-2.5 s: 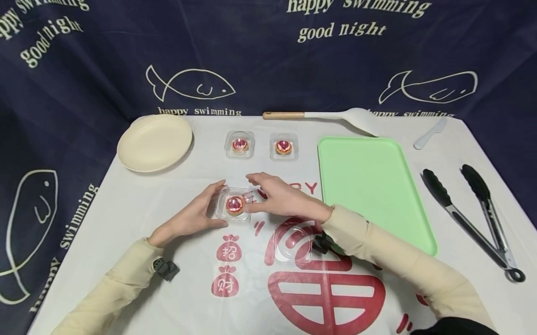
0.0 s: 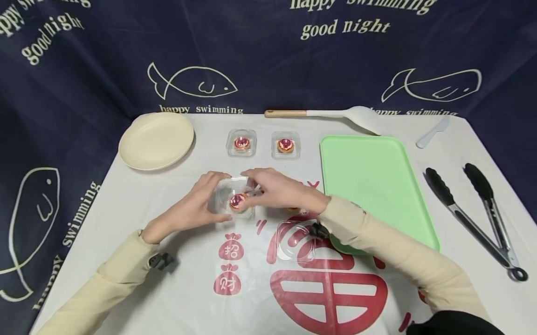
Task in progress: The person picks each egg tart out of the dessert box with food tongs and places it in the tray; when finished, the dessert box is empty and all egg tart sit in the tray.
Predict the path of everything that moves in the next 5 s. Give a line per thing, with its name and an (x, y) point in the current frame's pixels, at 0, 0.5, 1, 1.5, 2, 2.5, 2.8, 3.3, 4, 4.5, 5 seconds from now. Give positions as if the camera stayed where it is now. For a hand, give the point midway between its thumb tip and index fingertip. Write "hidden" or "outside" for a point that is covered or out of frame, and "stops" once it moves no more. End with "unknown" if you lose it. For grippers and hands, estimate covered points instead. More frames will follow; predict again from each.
clear plastic hinged dessert box: (235, 195) (234, 191) (234, 201) (236, 225) stops
left hand: (236, 199) (234, 185) (232, 198) (236, 241) (234, 247) (234, 240) (252, 182) (275, 147) (287, 142) stops
right hand: (244, 191) (245, 187) (247, 199) (247, 240) (249, 251) (262, 202) (293, 150) (296, 133) (294, 143) stops

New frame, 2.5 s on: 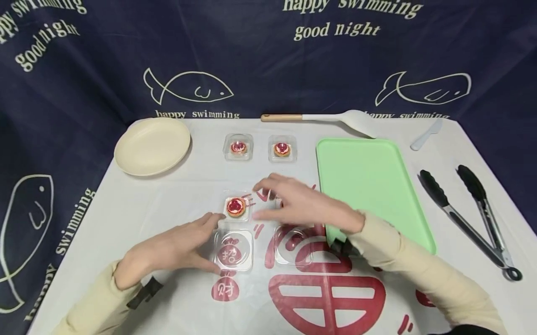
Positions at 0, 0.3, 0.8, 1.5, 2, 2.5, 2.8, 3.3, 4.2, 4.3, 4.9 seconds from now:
clear plastic hinged dessert box: (282, 149) (282, 149) (282, 149) (282, 146) (283, 146) (283, 144) (284, 140) (287, 135) (285, 155) (285, 159) (286, 162)
left hand: (231, 244) (248, 185) (272, 150) (283, 145) (285, 148) (283, 145) (283, 142) (287, 129) (285, 166) (285, 170) (284, 175)
right hand: (259, 205) (289, 153) (291, 137) (290, 146) (291, 146) (291, 145) (291, 143) (300, 125) (297, 163) (297, 166) (301, 173)

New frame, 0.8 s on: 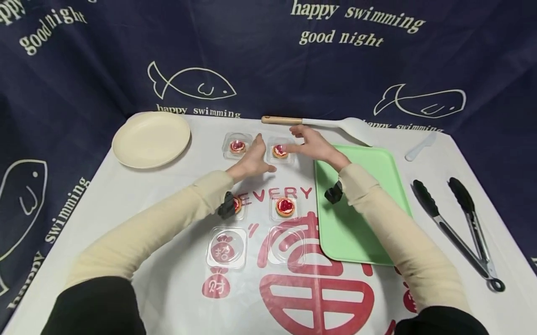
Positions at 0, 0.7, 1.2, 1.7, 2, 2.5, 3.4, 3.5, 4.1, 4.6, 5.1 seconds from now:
clear plastic hinged dessert box: (280, 151) (283, 147) (284, 147) (285, 144) (286, 140) (291, 134) (290, 152) (290, 155) (291, 158) stops
left hand: (272, 151) (283, 147) (285, 150) (283, 147) (284, 143) (289, 131) (285, 167) (284, 171) (283, 176) (278, 177) (244, 138)
right hand: (292, 139) (290, 148) (291, 149) (291, 147) (292, 145) (301, 128) (297, 165) (296, 168) (299, 175) (302, 170) (292, 146)

